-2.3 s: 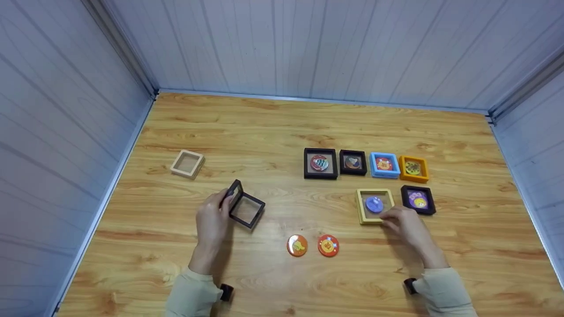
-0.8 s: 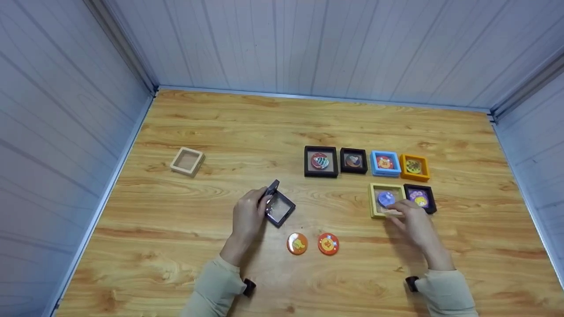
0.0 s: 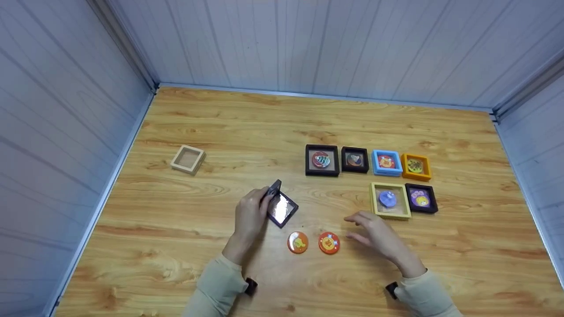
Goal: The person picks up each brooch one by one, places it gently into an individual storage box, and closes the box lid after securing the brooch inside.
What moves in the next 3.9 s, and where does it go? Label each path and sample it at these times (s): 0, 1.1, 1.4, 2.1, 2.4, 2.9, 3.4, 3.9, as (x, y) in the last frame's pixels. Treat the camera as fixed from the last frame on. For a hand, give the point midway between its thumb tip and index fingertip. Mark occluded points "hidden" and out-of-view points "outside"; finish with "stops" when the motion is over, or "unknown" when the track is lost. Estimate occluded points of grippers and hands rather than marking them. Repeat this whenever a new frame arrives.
red round lion brooch: (329, 242) (329, 243) (329, 244) (322, 235) (312, 226) (296, 213) (283, 209) (280, 207)
right hand: (343, 226) (322, 244) (323, 245) (316, 235) (307, 226) (290, 213) (277, 206) (273, 207)

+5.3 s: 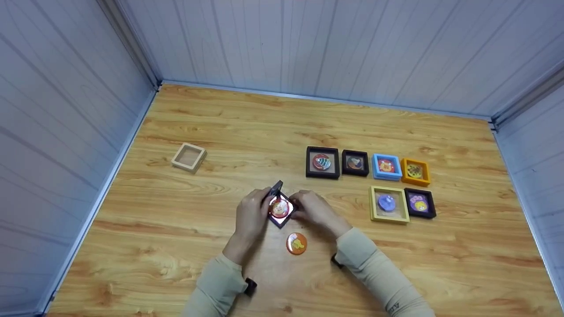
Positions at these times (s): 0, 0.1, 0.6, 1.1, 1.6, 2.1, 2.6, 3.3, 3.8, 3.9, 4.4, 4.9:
black hinged display box: (279, 208) (279, 208) (280, 207) (280, 207) (279, 207) (280, 207) (280, 207) (279, 209) (283, 207) (285, 206) (301, 206) (316, 207)
red round lion brooch: (279, 209) (279, 209) (279, 209) (279, 209) (279, 209) (279, 209) (279, 209) (279, 208) (283, 206) (285, 205) (300, 206) (316, 207)
left hand: (269, 191) (270, 191) (276, 200) (282, 210) (284, 217) (284, 216) (284, 221) (246, 196) (208, 170) (203, 168) (193, 167) (192, 167)
right hand: (286, 208) (286, 208) (288, 207) (289, 209) (288, 207) (288, 207) (289, 205) (284, 213) (287, 216) (288, 215) (300, 216) (314, 216)

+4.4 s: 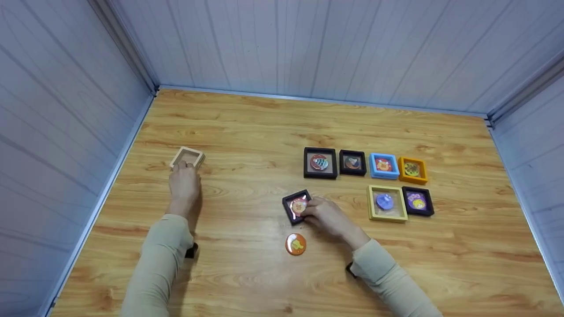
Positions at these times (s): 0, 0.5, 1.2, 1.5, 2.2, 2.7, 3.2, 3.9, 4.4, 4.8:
black hinged display box: (299, 207) (314, 207) (331, 207) (336, 206) (345, 204) (349, 202) stops
red round lion brooch: (299, 207) (314, 207) (331, 206) (335, 205) (345, 203) (349, 201) stops
beige hinged display box: (187, 160) (187, 161) (204, 168) (213, 170) (243, 183) (256, 189) (266, 195) (270, 196) stops
left hand: (192, 170) (190, 171) (205, 175) (212, 177) (234, 181) (245, 183) (253, 186) stops
right hand: (299, 216) (312, 217) (328, 216) (334, 214) (342, 212) (346, 211) (350, 209) (331, 215) (306, 234) (295, 243)

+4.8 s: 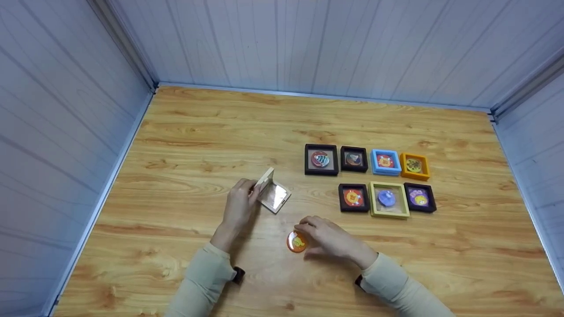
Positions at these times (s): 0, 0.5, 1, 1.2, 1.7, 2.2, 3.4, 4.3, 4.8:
orange round brooch with yellow figure: (297, 241) (297, 241) (297, 243) (297, 244) (294, 237) (284, 214) (274, 194) stops
right hand: (296, 240) (293, 244) (292, 245) (292, 245) (287, 236) (277, 212) (268, 193) (277, 193) (281, 193)

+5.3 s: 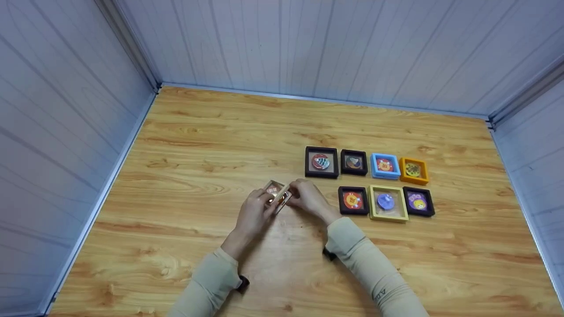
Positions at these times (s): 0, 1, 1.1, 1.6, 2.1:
orange round brooch with yellow figure: (274, 195) (274, 195) (274, 195) (276, 195) (292, 198)
beige hinged display box: (275, 196) (274, 196) (274, 196) (276, 195) (292, 199)
left hand: (274, 199) (275, 208) (275, 208) (276, 208) (286, 208)
right hand: (285, 198) (283, 195) (283, 195) (295, 200) (317, 214)

